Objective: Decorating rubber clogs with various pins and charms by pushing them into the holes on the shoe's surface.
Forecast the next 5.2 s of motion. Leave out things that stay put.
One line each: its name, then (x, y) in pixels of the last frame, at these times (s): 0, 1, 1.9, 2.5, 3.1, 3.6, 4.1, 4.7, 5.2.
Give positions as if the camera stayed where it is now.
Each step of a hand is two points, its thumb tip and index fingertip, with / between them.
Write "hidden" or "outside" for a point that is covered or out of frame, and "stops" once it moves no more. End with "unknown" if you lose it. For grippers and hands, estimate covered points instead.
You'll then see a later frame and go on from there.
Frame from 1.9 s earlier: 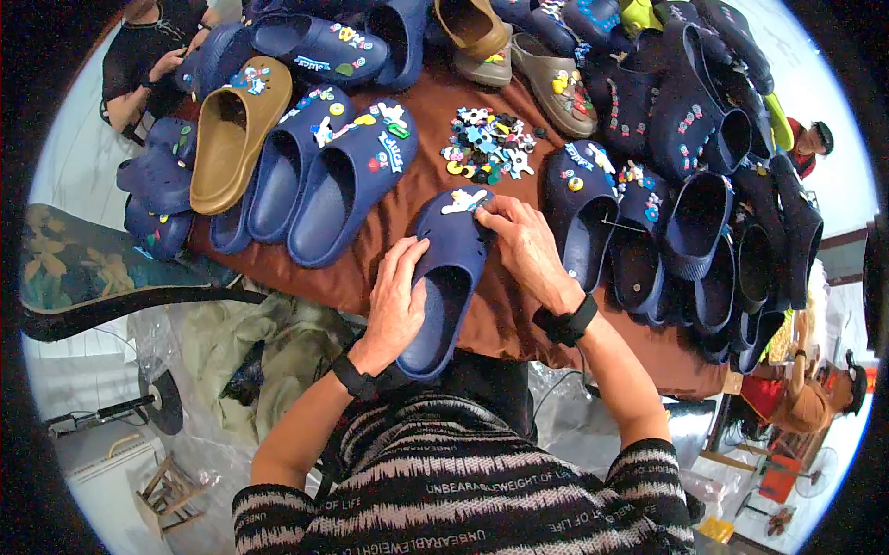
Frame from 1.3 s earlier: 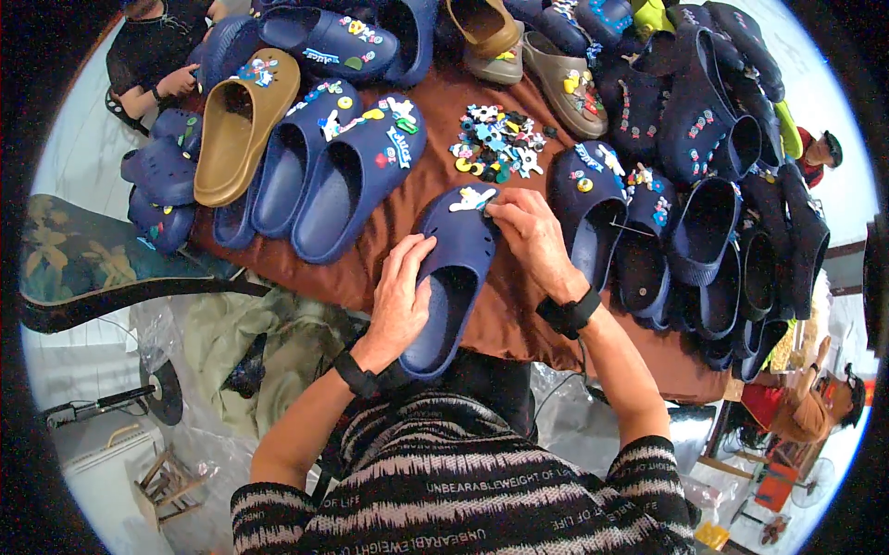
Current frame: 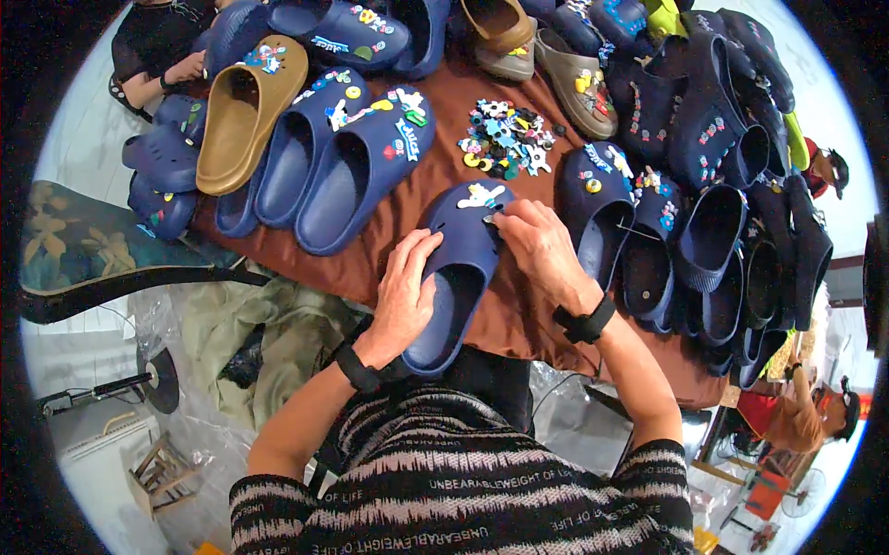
small colorful charm: hidden hidden (521, 170) (492, 201) (490, 204) (496, 205) hidden hidden (499, 205)
right hand: (509, 234)/(500, 222) (527, 211)/(516, 200) (521, 172)/(524, 176) (498, 205)/(499, 200) (498, 208)/(521, 196) (495, 202)/(498, 183) (481, 210)/(472, 177) (534, 174)/(530, 168) (514, 178)/(517, 169)

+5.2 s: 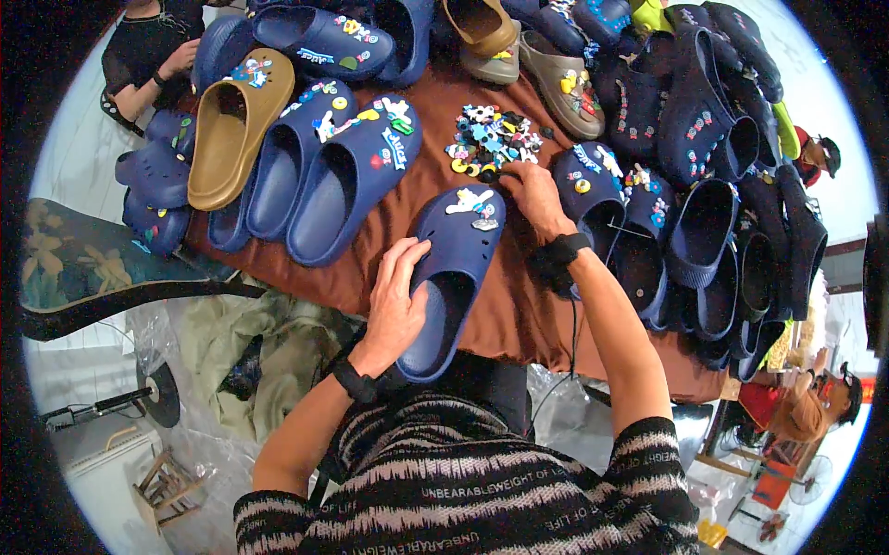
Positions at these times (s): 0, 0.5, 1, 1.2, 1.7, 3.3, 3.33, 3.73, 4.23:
right hand: (501, 182)/(505, 173) (494, 242)/(495, 240) (488, 240)/(495, 247) (487, 239)/(496, 249) (492, 258)/(499, 252) (474, 241)/(499, 262) (474, 240)/(498, 261) (486, 246)/(496, 239) (491, 256)/(486, 241)

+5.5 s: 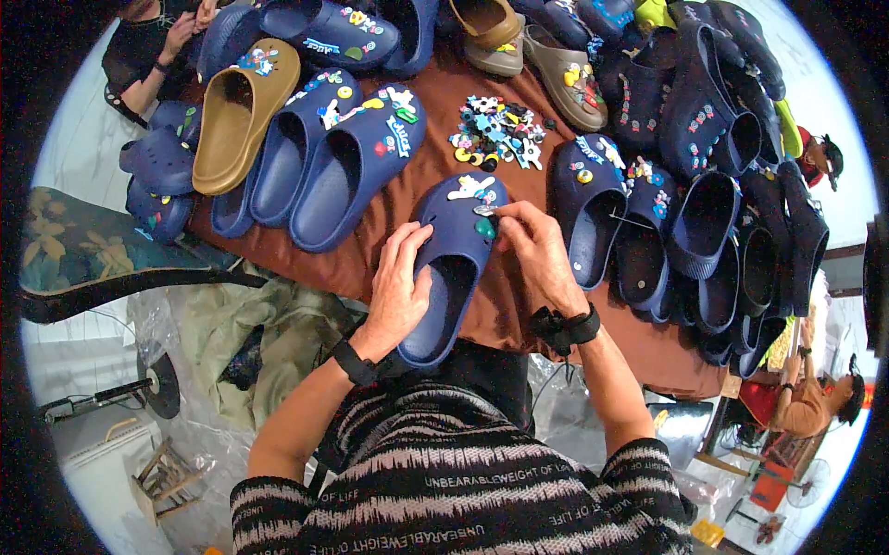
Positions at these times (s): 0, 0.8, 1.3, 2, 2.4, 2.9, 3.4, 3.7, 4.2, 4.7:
white and yellow round charm: hidden hidden hidden (519, 172) (514, 181) (515, 193) (490, 244) stops
right hand: (499, 223)/(497, 215) (508, 201)/(507, 203) (503, 160)/(514, 155) (516, 175)/(521, 173) (528, 180)/(523, 173) (515, 195)/(517, 198) (495, 240)/(492, 249) (487, 238)/(493, 251) (478, 242)/(495, 250) (486, 241)/(494, 259)

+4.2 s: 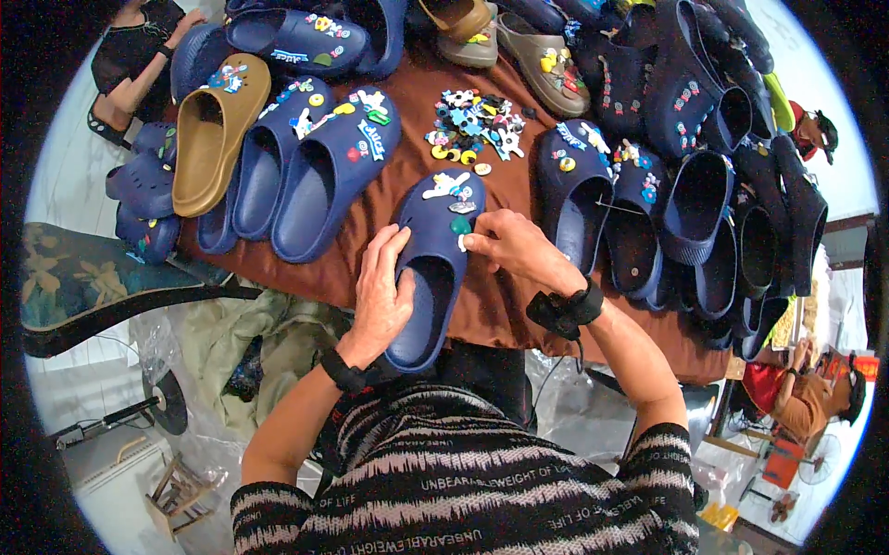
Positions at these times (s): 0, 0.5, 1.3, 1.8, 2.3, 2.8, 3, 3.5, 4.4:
gray oval charm: (463, 207) (465, 209) (466, 208) (465, 209) (469, 210) (468, 209) (468, 210) (491, 212) (504, 231)
small colorful charm: (464, 193) (467, 195) (466, 194) (465, 195) (470, 196) (469, 195) (468, 196) (494, 199) (508, 220)
green charm: (460, 225) (464, 225) (466, 227) (465, 228) (468, 229) (467, 228) (467, 227) (489, 228) (494, 246)
white and yellow round charm: (463, 243) (468, 242) (470, 242) (470, 245) (473, 245) (473, 244) (472, 244) (494, 245) (491, 264)
pink charm: hidden hidden hidden hidden hidden (505, 127) (499, 136) (465, 173) (453, 205)
left hand: (403, 272)/(405, 231) (403, 272)/(404, 231) (403, 274)/(404, 232) (405, 276)/(405, 233) (407, 278)/(407, 235) (407, 276)/(407, 234) (407, 275)/(406, 233) (420, 268)/(429, 228) (409, 267)/(415, 225)
right hand: (462, 240)/(481, 247) (469, 239)/(480, 257) (486, 171)/(491, 166) (493, 155)/(498, 141) (500, 128)/(510, 122) (507, 126)/(507, 124) (504, 136)/(499, 134) (465, 168)/(459, 170) (454, 206)/(458, 206)

